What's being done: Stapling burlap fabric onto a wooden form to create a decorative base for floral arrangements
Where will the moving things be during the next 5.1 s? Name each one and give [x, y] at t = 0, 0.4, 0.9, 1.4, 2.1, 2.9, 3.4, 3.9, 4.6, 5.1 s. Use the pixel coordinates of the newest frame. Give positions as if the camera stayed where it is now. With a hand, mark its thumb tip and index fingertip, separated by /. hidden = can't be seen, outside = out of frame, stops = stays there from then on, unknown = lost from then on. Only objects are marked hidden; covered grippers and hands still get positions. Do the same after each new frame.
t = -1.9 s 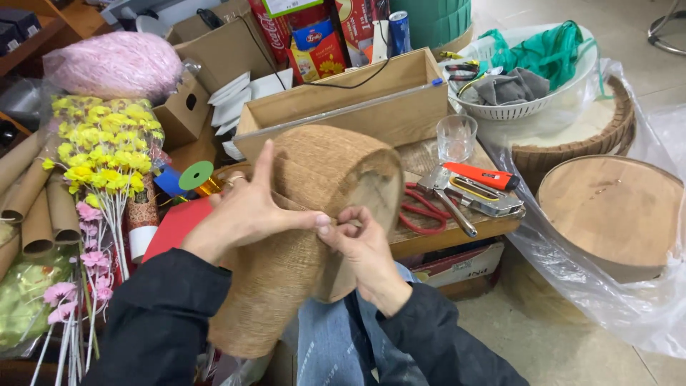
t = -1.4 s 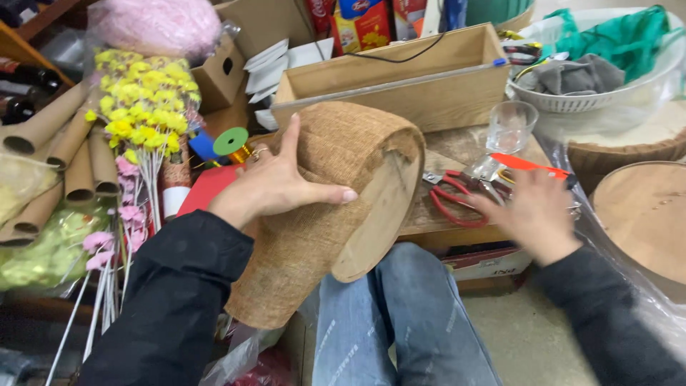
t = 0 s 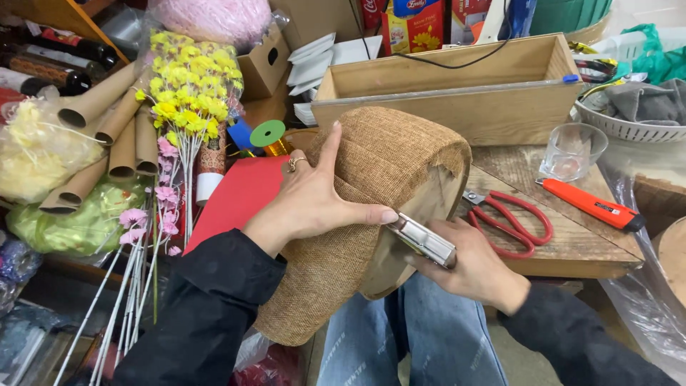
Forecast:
burlap-covered round wooden form: [375, 204] [377, 200] [455, 196] [427, 180] [381, 148] [365, 142] [359, 137] [359, 139] [363, 157] [418, 196]
metal staple gun: [423, 240] [448, 231] [657, 289] [659, 306] [632, 290] [394, 168] [380, 169] [425, 185] [567, 245] [567, 245]
left hand: [392, 220]/[333, 121] [396, 198]/[336, 139] [383, 175]/[392, 158] [359, 166]/[365, 151] [375, 137]/[377, 139] [360, 144]/[366, 129] [355, 145]/[367, 108] [337, 156]/[359, 109] [316, 176]/[339, 118] [317, 173]/[348, 138]
right hand: [407, 261]/[432, 254] [441, 262]/[442, 234] [642, 304]/[620, 290] outside/[673, 297] [640, 303]/[621, 288] [391, 194]/[414, 186] [378, 191]/[396, 186] [421, 217]/[432, 189] [434, 188]/[442, 148] [465, 260]/[524, 212]

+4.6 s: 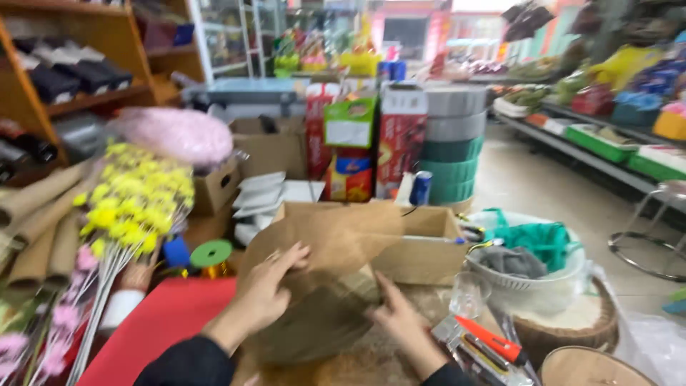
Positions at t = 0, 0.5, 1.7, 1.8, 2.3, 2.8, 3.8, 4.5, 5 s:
burlap-covered round wooden form: [316, 281] [365, 318] [368, 364] [369, 364] [372, 356] [367, 350] [369, 366] [368, 356] [360, 350]
left hand: [276, 296]/[305, 248] [281, 292]/[312, 264] outside outside outside/[313, 352] outside/[314, 381] outside [289, 378]/outside [287, 364]/[288, 384]
right hand: [371, 312]/[377, 278] [402, 381]/[441, 334] outside/[447, 361] outside/[446, 355] outside/[439, 339] outside/[438, 367] [443, 384]/outside [436, 371]/outside [427, 373]/[422, 380]

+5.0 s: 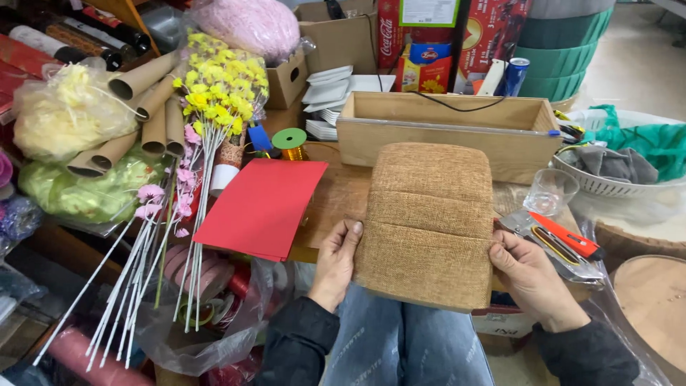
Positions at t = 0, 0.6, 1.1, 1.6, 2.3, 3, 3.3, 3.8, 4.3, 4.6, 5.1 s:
burlap-covered round wooden form: [427, 223] [427, 218] [434, 214] [450, 212] [443, 213] [446, 216] [443, 215] [453, 212] [461, 208] [461, 203] [459, 201]
metal staple gun: [552, 246] [552, 246] [552, 246] [552, 246] [552, 246] [552, 246] [552, 246] [550, 238] [561, 251] [517, 282] [484, 259]
left hand: [358, 226]/[358, 241] [358, 216]/[362, 210] [429, 254]/[372, 165] [446, 251]/[394, 150] [448, 231]/[373, 156] [448, 239]/[381, 155] [446, 237]/[380, 153] [458, 239]/[383, 157] [478, 227]/[397, 151] [476, 224]/[398, 149] [469, 230]/[395, 150]
right hand: [492, 249]/[486, 256] [483, 250]/[482, 240] [443, 249]/[457, 230] [437, 238]/[457, 232] [433, 243]/[455, 233] [431, 245]/[451, 237] [431, 245]/[452, 237] [504, 251]/[550, 230] [568, 275]/[564, 260] [531, 319]/[522, 282] [497, 278]/[489, 258]

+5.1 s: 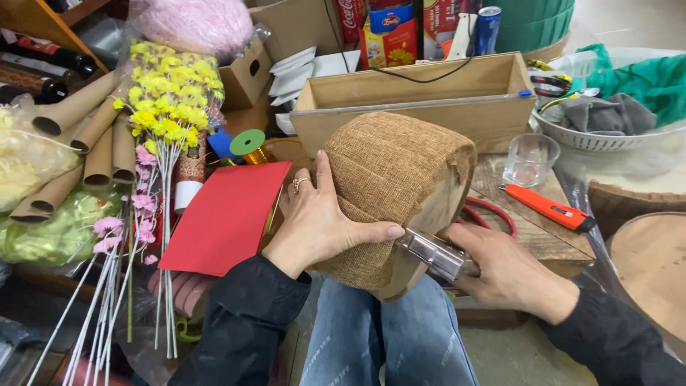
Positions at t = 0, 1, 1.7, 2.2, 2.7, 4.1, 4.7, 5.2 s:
burlap-covered round wooden form: [391, 198] [352, 217] [348, 202] [333, 200] [325, 182] [316, 177] [322, 184] [317, 186]
metal staple gun: [434, 255] [454, 226] [481, 165] [535, 262] [485, 251] [345, 216] [498, 221] [487, 245]
left hand: [400, 233]/[318, 148] [323, 225]/[290, 196] [302, 188]/[307, 178] [311, 199]/[314, 182] [330, 182]/[326, 180] [310, 213]/[322, 170] [272, 190]/[307, 167] [285, 187]/[280, 162]
right hand: [453, 273]/[443, 252] [448, 257]/[439, 233] [477, 169]/[479, 162] [561, 258]/[538, 263] [487, 258]/[492, 241] [370, 229]/[382, 227] [483, 240]/[524, 221] [413, 184]/[427, 153]

